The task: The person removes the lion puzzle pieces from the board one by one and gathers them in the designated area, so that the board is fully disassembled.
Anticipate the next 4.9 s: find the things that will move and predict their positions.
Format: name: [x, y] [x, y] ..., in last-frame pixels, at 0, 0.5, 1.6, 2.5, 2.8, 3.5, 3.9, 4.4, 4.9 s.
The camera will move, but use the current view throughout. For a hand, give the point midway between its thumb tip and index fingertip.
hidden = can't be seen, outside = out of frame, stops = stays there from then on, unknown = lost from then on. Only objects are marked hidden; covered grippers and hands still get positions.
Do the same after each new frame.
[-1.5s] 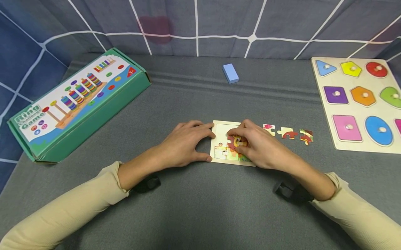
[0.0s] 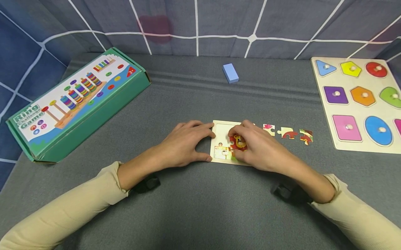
lion face and mane puzzle piece: [238, 142] [244, 140] [281, 147] [290, 150] stops
right hand: [233, 147] [239, 142] [277, 150] [284, 152] [284, 153] [267, 151] [246, 150] [239, 148] [239, 147]

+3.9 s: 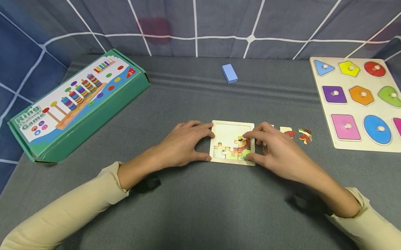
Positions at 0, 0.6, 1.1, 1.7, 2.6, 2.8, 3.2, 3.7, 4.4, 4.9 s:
yellow and red lion cheek puzzle piece: [244, 142] [243, 143] [244, 143] [244, 141] [251, 143] [254, 144] [261, 147] [278, 149] [301, 150] [304, 152]
right hand: [245, 149] [238, 148] [239, 147] [240, 143] [249, 145] [250, 147] [257, 149] [276, 152] [300, 153] [304, 153]

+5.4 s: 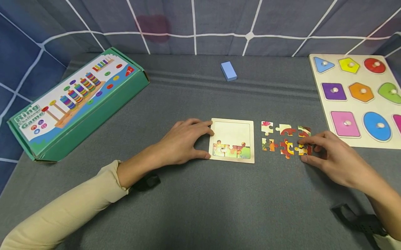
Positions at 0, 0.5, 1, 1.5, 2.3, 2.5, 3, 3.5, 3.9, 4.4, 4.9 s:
orange and green corner puzzle piece: [219, 149] [219, 149] [219, 149] [219, 149] [219, 149] [218, 149] [219, 148] [220, 148] [224, 150] [237, 152] [256, 155]
right hand: [302, 151] [304, 151] [307, 151] [268, 148] [217, 151] [218, 152] [218, 151] [218, 151] [222, 153] [239, 156] [254, 158]

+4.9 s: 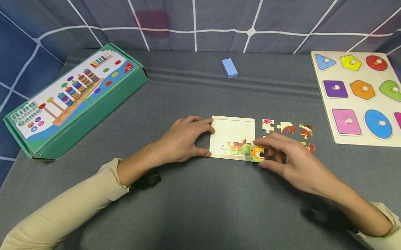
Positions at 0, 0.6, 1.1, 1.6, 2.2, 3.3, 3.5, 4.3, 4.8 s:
orange and green corner puzzle piece: [258, 153] [268, 160] [271, 161] [272, 161] [271, 160] hidden hidden hidden hidden
right hand: [255, 157] [267, 162] [269, 163] [271, 163] [256, 159] [230, 153] [230, 153] stops

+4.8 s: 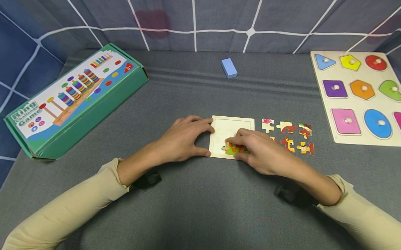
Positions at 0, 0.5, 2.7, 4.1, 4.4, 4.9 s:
lion body and grass puzzle piece: [232, 149] [233, 149] [263, 148] [292, 165] stops
right hand: [230, 150] [230, 150] [252, 149] [287, 169] stops

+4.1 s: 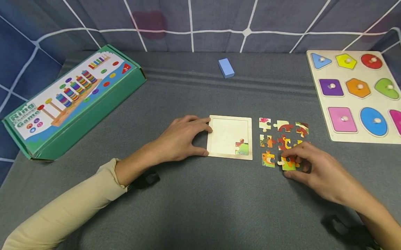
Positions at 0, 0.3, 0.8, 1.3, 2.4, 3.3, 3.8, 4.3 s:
green bush corner puzzle piece: [242, 149] [242, 149] [242, 149] [242, 149] [243, 149] [252, 148] [268, 151] [289, 158]
right hand: [284, 167] [283, 168] [283, 166] [268, 160] [236, 152] [246, 152] [262, 155] [281, 160]

